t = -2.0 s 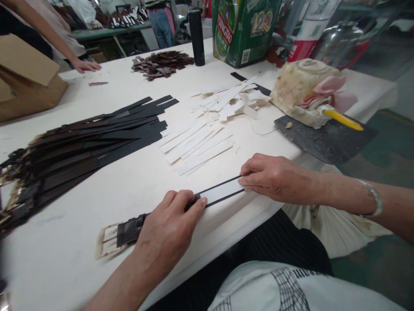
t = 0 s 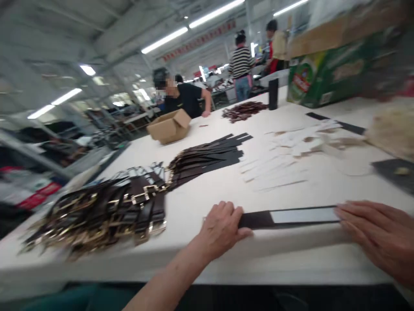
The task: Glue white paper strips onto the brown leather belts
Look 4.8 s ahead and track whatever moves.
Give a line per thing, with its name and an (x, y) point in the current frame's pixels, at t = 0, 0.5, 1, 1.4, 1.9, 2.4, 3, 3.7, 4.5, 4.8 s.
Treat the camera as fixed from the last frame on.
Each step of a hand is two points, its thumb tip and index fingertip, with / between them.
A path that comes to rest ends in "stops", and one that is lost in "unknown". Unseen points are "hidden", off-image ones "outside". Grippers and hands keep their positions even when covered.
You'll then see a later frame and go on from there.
brown leather belt with gold buckle: (273, 219) (109, 186) hidden hidden hidden hidden hidden hidden hidden hidden
brown leather belt with gold buckle: hidden hidden hidden (198, 161) (243, 195) (262, 213) (264, 212) (264, 212) (259, 214) (259, 215)
white paper strip: (305, 215) (122, 168) hidden hidden hidden hidden hidden hidden hidden hidden
white paper strip: hidden hidden hidden hidden hidden (272, 181) (278, 178) (324, 166) (286, 207) (283, 208)
left hand: (251, 233)/(241, 216) (118, 176)/(115, 181) (191, 179)/(189, 173) (182, 166)/(181, 163) (242, 211)/(228, 200) (252, 188)/(249, 184) (269, 187)/(257, 188) (293, 200)/(282, 205) (257, 211)/(261, 209) (257, 211)/(261, 209)

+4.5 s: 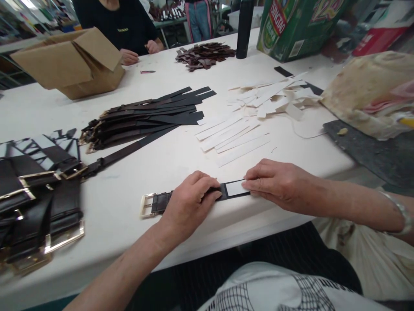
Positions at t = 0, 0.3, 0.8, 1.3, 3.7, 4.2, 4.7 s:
brown leather belt with gold buckle: (219, 192) (218, 192) (219, 192) (219, 191) (49, 162) stops
brown leather belt with gold buckle: (133, 147) (133, 147) (133, 147) (133, 147) (133, 148) outside (231, 183)
white paper strip: (249, 185) (247, 186) (248, 185) (246, 185) (50, 142) stops
left hand: (216, 192)/(221, 189) (217, 192)/(221, 189) (218, 191)/(224, 186) (217, 193)/(229, 189) (114, 167)/(112, 158) outside (189, 220)/(186, 200)

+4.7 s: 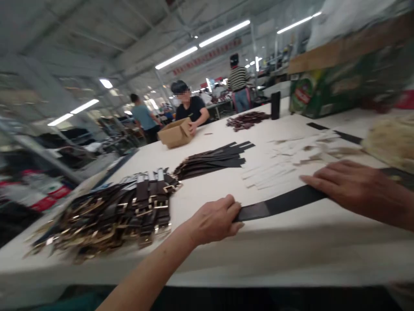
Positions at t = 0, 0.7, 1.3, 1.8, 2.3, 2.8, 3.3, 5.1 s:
brown leather belt with gold buckle: (272, 206) (276, 213) (297, 209) (297, 209) (269, 214) (268, 214) (267, 213) (249, 189)
white paper strip: hidden (280, 184) (315, 173) (331, 168) (295, 209) (292, 210) (295, 211) (282, 191)
left hand: (241, 227)/(239, 213) (263, 194)/(258, 192) (305, 201)/(283, 199) (272, 194)/(267, 189) (266, 214)/(270, 213) (266, 214)/(271, 212) (265, 215)/(278, 217) (221, 193)/(211, 194)
right hand: (321, 188)/(304, 182) (334, 202)/(316, 192) (347, 180)/(341, 178) (331, 179)/(327, 167) (300, 218)/(294, 218) (298, 219)/(293, 220) (298, 216)/(297, 221) unknown

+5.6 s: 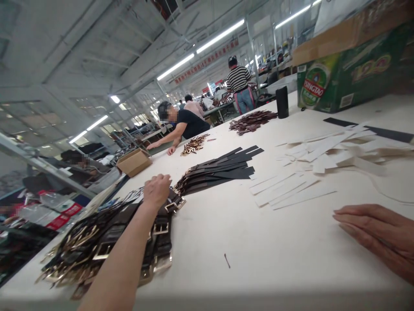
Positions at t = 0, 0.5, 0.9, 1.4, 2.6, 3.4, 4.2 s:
brown leather belt with gold buckle: (153, 192) (158, 195) (162, 198) (166, 201) stops
brown leather belt with gold buckle: hidden (213, 167) (238, 171) (294, 247) (300, 252) (300, 252) (295, 246)
white paper strip: hidden hidden hidden hidden (392, 251) outside (328, 240)
left hand: (170, 183)/(169, 181) (196, 174)/(196, 169) (230, 182)/(222, 169) (267, 212)/(259, 202) (331, 268)/(323, 283) (328, 283)/(325, 279) (293, 247)/(300, 246)
right hand: (352, 232)/(333, 222) (347, 231)/(333, 220) (302, 198)/(314, 142) (369, 268)/(341, 222) (381, 209)/(369, 205) outside/(405, 213) (340, 252)/(331, 254)

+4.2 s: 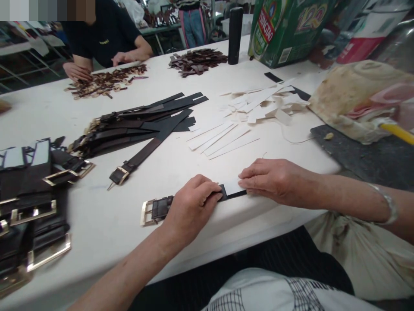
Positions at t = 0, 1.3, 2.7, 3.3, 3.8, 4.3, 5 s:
brown leather belt with gold buckle: (219, 194) (218, 190) (98, 138) (25, 173) stops
brown leather belt with gold buckle: (155, 143) (155, 143) (155, 143) (154, 142) (180, 144) (218, 191) (221, 189)
white paper strip: (246, 184) (254, 181) (136, 105) outside stops
left hand: (218, 194)/(224, 192) (213, 196)/(229, 191) (55, 171)/(46, 182) (144, 162)/(135, 161) (164, 188)/(150, 185) (216, 151)/(212, 148) (217, 145)/(212, 145)
right hand: (251, 189)/(244, 191) (272, 181)/(266, 185) (291, 181)/(279, 173) (262, 175)/(256, 167) (225, 107)/(195, 90) (267, 189)/(253, 166) (273, 168)/(259, 160)

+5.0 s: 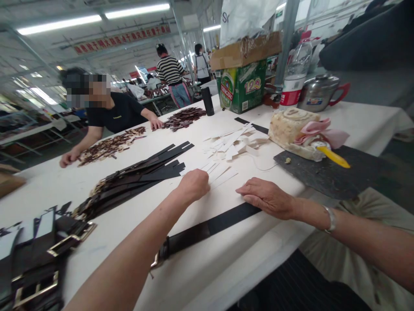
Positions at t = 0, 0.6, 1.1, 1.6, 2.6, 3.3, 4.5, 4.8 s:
white paper strip: (219, 173) (217, 175) (234, 190) (234, 188) (225, 219) (232, 215) (237, 211) (235, 213)
left hand: (205, 185)/(202, 185) (208, 186)/(203, 184) (241, 216)/(230, 209) (211, 209)/(209, 204) (201, 233)/(211, 227) (197, 235)/(213, 226) stops
right hand: (247, 199)/(236, 194) (247, 194)/(239, 191) (244, 180)/(249, 174) (225, 189)/(227, 176) (225, 225)/(222, 224) (247, 215)/(243, 212) (265, 202)/(261, 203) (248, 216)/(244, 213)

